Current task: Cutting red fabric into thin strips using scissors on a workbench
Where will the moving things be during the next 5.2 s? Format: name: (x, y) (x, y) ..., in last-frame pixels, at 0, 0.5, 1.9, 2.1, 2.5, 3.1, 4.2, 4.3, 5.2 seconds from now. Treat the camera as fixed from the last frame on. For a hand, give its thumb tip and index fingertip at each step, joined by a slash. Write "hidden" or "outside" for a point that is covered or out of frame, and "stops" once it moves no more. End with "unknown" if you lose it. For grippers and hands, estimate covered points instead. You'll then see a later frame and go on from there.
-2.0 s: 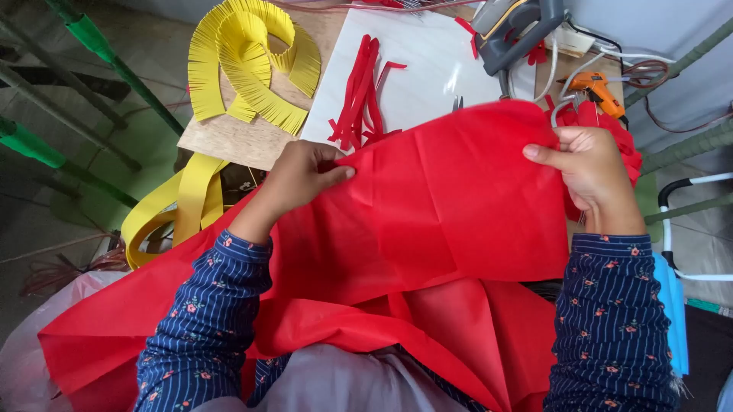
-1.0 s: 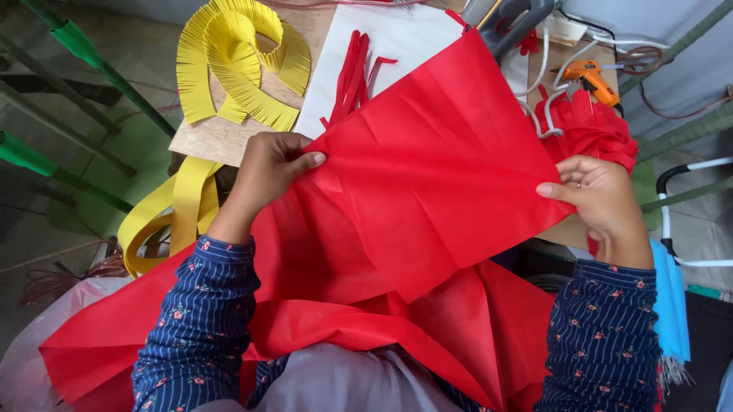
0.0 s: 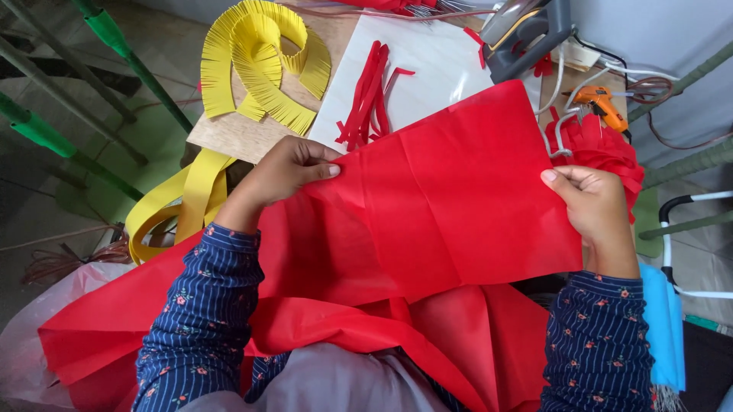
large red fabric sheet: (349, 240) (351, 240) (351, 249) (351, 249) (360, 246) (364, 250) (374, 269) (373, 274) (385, 257)
left hand: (339, 170)/(352, 168) (342, 176)/(353, 169) (341, 180)/(346, 172) (337, 182)/(340, 174) (343, 188)/(341, 179) (340, 184)/(336, 176) (355, 209)/(352, 206) (353, 226)/(353, 222) (350, 172)/(357, 163)
right hand: (546, 174)/(544, 166) (536, 200)/(535, 170) (549, 199)/(553, 181) (552, 197)/(556, 180) (557, 212)/(550, 192) (543, 242)/(537, 212) (464, 280)/(481, 245) (457, 302)/(471, 263) (466, 310)/(472, 282)

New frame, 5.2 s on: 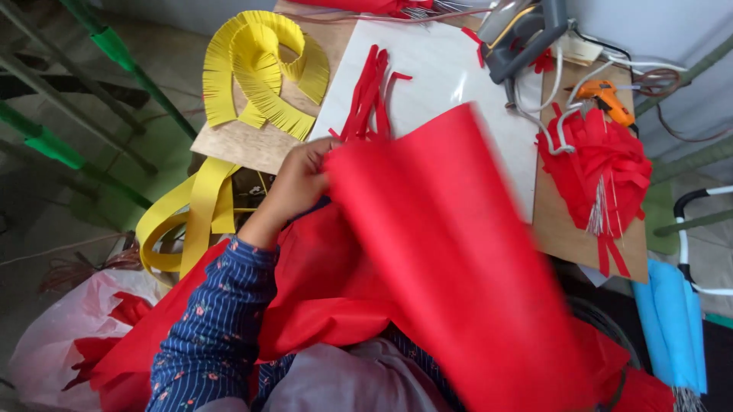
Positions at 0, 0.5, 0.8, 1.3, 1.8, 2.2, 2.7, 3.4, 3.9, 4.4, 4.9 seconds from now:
large red fabric sheet: (384, 257) (339, 286) (344, 286) (356, 289) (374, 281) (366, 272) (354, 277) (378, 280) (384, 280) (367, 233) (328, 227)
black-handled scissors: (469, 150) (469, 150) (469, 150) (469, 150) (469, 150) (469, 150) (480, 138) (586, 96) (600, 187) (633, 166) (607, 150)
left hand: (348, 174)/(355, 165) (308, 162)/(311, 159) (306, 156)/(306, 151) (320, 171)/(329, 168) (333, 206)/(346, 194) (315, 232)/(320, 227) (316, 241)/(326, 241) (356, 259)/(366, 263) (360, 234)/(367, 237) (329, 125)/(334, 117) (470, 215)/(481, 202)
right hand: (467, 309)/(471, 280) (441, 309)/(463, 268) (459, 271)/(457, 270) (467, 282)/(476, 268) (519, 298)/(499, 269) (488, 295)/(485, 265) (451, 183)/(470, 170) (516, 212)/(532, 183) (501, 218)/(532, 200) (508, 204)/(532, 184) (509, 188)/(526, 169)

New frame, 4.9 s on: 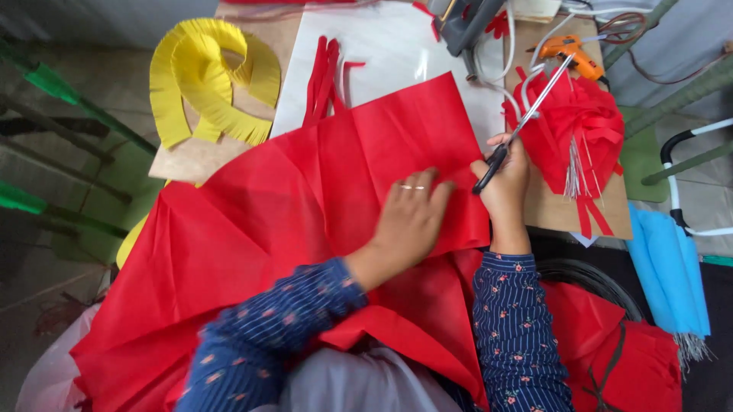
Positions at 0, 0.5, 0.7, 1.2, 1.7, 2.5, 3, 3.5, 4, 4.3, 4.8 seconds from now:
large red fabric sheet: (298, 235) (305, 228) (306, 222) (311, 221) (307, 221) (289, 227) stops
black-handled scissors: (513, 137) (570, 162) (576, 268) (516, 293) (508, 249) (504, 254) (506, 246) (499, 237) (489, 238) (499, 233) (490, 220)
left hand: (439, 202)/(448, 186) (450, 188)/(442, 158) (462, 194)/(443, 152) (466, 193)/(444, 151) (470, 206)/(445, 154) (469, 209)/(441, 148) (470, 212)/(441, 148) (469, 213)/(441, 149) (469, 213)/(441, 148) (470, 213)/(442, 146) (468, 206)/(441, 145)
right hand: (477, 167)/(491, 144) (522, 198)/(540, 173) (600, 321)/(529, 273) (548, 321)/(484, 312) (550, 276)/(477, 270) (549, 272)/(505, 279) (558, 266)/(506, 276) (552, 246)/(502, 255) (540, 244)/(501, 255) (552, 235)/(503, 250) (542, 225)/(485, 232)

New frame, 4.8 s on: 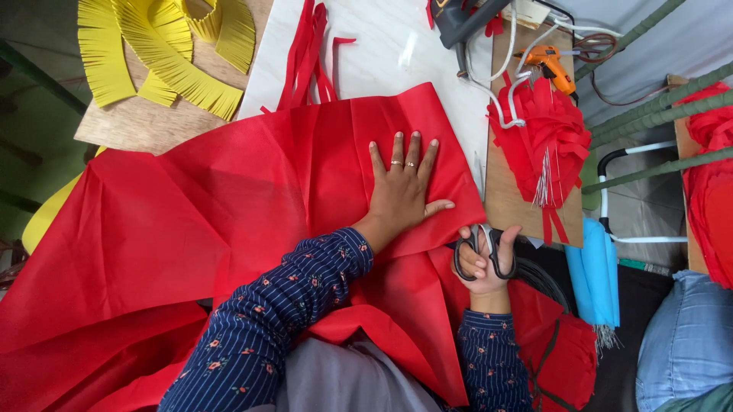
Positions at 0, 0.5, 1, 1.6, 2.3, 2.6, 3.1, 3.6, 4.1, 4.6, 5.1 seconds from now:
large red fabric sheet: (258, 217) (252, 221) (253, 221) (252, 218) (251, 219) (249, 217) (248, 220) (244, 215) (247, 213) (237, 219) (217, 240)
black-handled scissors: (483, 225) (478, 214) (477, 207) (482, 199) (478, 194) (477, 172) (474, 160) (465, 139) (461, 123) (509, 204) (510, 220)
small rectangular red fabric piece: hidden hidden hidden hidden hidden hidden hidden hidden hidden (406, 175) (390, 184)
left hand: (455, 207)/(435, 141) (453, 202)/(435, 141) (455, 207)/(435, 139) (453, 210)/(435, 139) (453, 211)/(434, 139) (454, 212)/(434, 139) (452, 212)/(434, 139) (452, 215)/(434, 138) (452, 215)/(433, 140) (428, 184)/(423, 133) (232, 157)/(224, 146)
right hand: (521, 230)/(466, 233) (519, 234)/(467, 241) (517, 220)/(465, 231) (521, 206)/(462, 216) (515, 200)/(466, 212) (519, 173)/(466, 193) (516, 161)/(463, 180) (505, 134)/(453, 158) (489, 117)/(448, 135) (459, 219)/(497, 209) (465, 226)/(496, 221)

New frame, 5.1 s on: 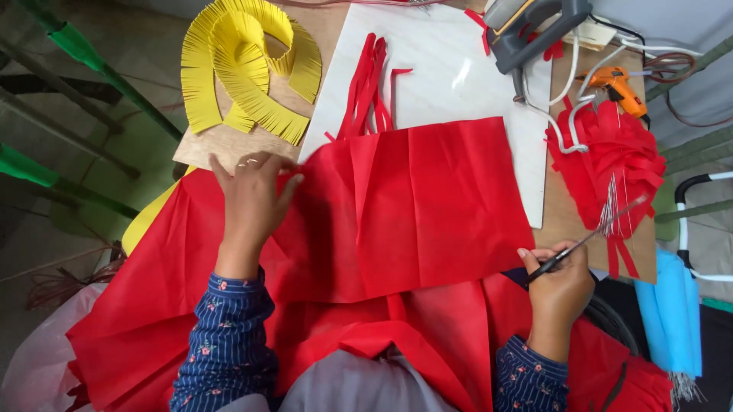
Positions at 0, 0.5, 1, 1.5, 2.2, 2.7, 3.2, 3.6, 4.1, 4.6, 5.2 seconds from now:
large red fabric sheet: (281, 252) (303, 304) (289, 306) (255, 286) (230, 234) stops
black-handled scissors: (569, 250) (533, 199) (599, 215) (729, 216) (575, 125) (545, 130) (563, 69) outside stops
small rectangular red fabric piece: (441, 206) (438, 197) (491, 258) (569, 275) (468, 218) (404, 168) (455, 145) (463, 151) (468, 149) (499, 151) (494, 153)
left hand: (299, 178)/(292, 169) (327, 261)/(345, 245) (272, 288)/(279, 276) (142, 263)/(168, 227) (401, 213)/(406, 178) (357, 167)/(352, 123) (398, 113)/(399, 72) (383, 137)/(386, 113) (382, 112)/(388, 91) (398, 109)/(382, 96) (411, 95)/(396, 55)
right hand: (518, 253)/(553, 249) (486, 215)/(528, 199) (535, 234)/(566, 226) (641, 209)/(588, 207) (517, 167)/(545, 132) (518, 183)/(526, 172) (553, 174)/(533, 152) (521, 168)/(531, 154) (545, 173)/(548, 148) (579, 160)/(582, 113) (618, 177)/(610, 117)

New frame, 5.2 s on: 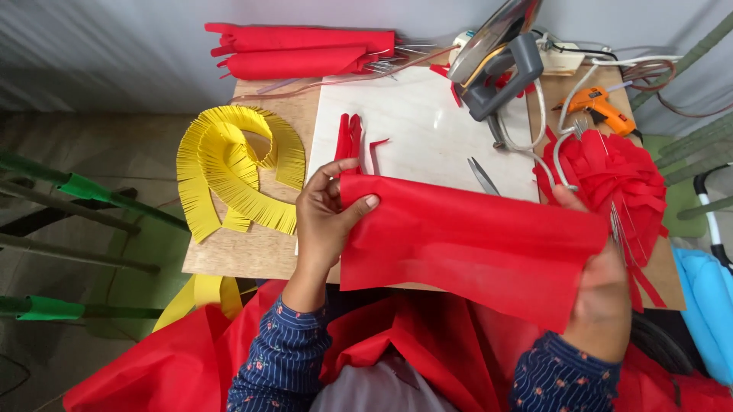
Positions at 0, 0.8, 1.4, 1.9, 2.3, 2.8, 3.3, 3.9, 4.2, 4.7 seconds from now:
small rectangular red fabric piece: (467, 244) (416, 172) (404, 190) (411, 181) (430, 192) (474, 181) (510, 178) (501, 180) (492, 187) (475, 199)
left hand: (376, 199)/(355, 164) (452, 266)/(446, 227) (414, 249)/(411, 230) (397, 212)/(396, 199) (427, 213)/(418, 195) (405, 196)/(405, 181) (429, 221)/(441, 198) (427, 222)/(416, 180) (429, 220)/(424, 195) (421, 204)/(419, 197)
right hand: (594, 263)/(580, 179) (493, 249)/(498, 240) (469, 247)/(483, 218) (464, 251)/(481, 223) (474, 216)/(499, 136) (471, 218)/(496, 183) (496, 210)/(533, 184) (499, 208)/(528, 183) (496, 210)/(521, 190) (498, 204)/(508, 189)

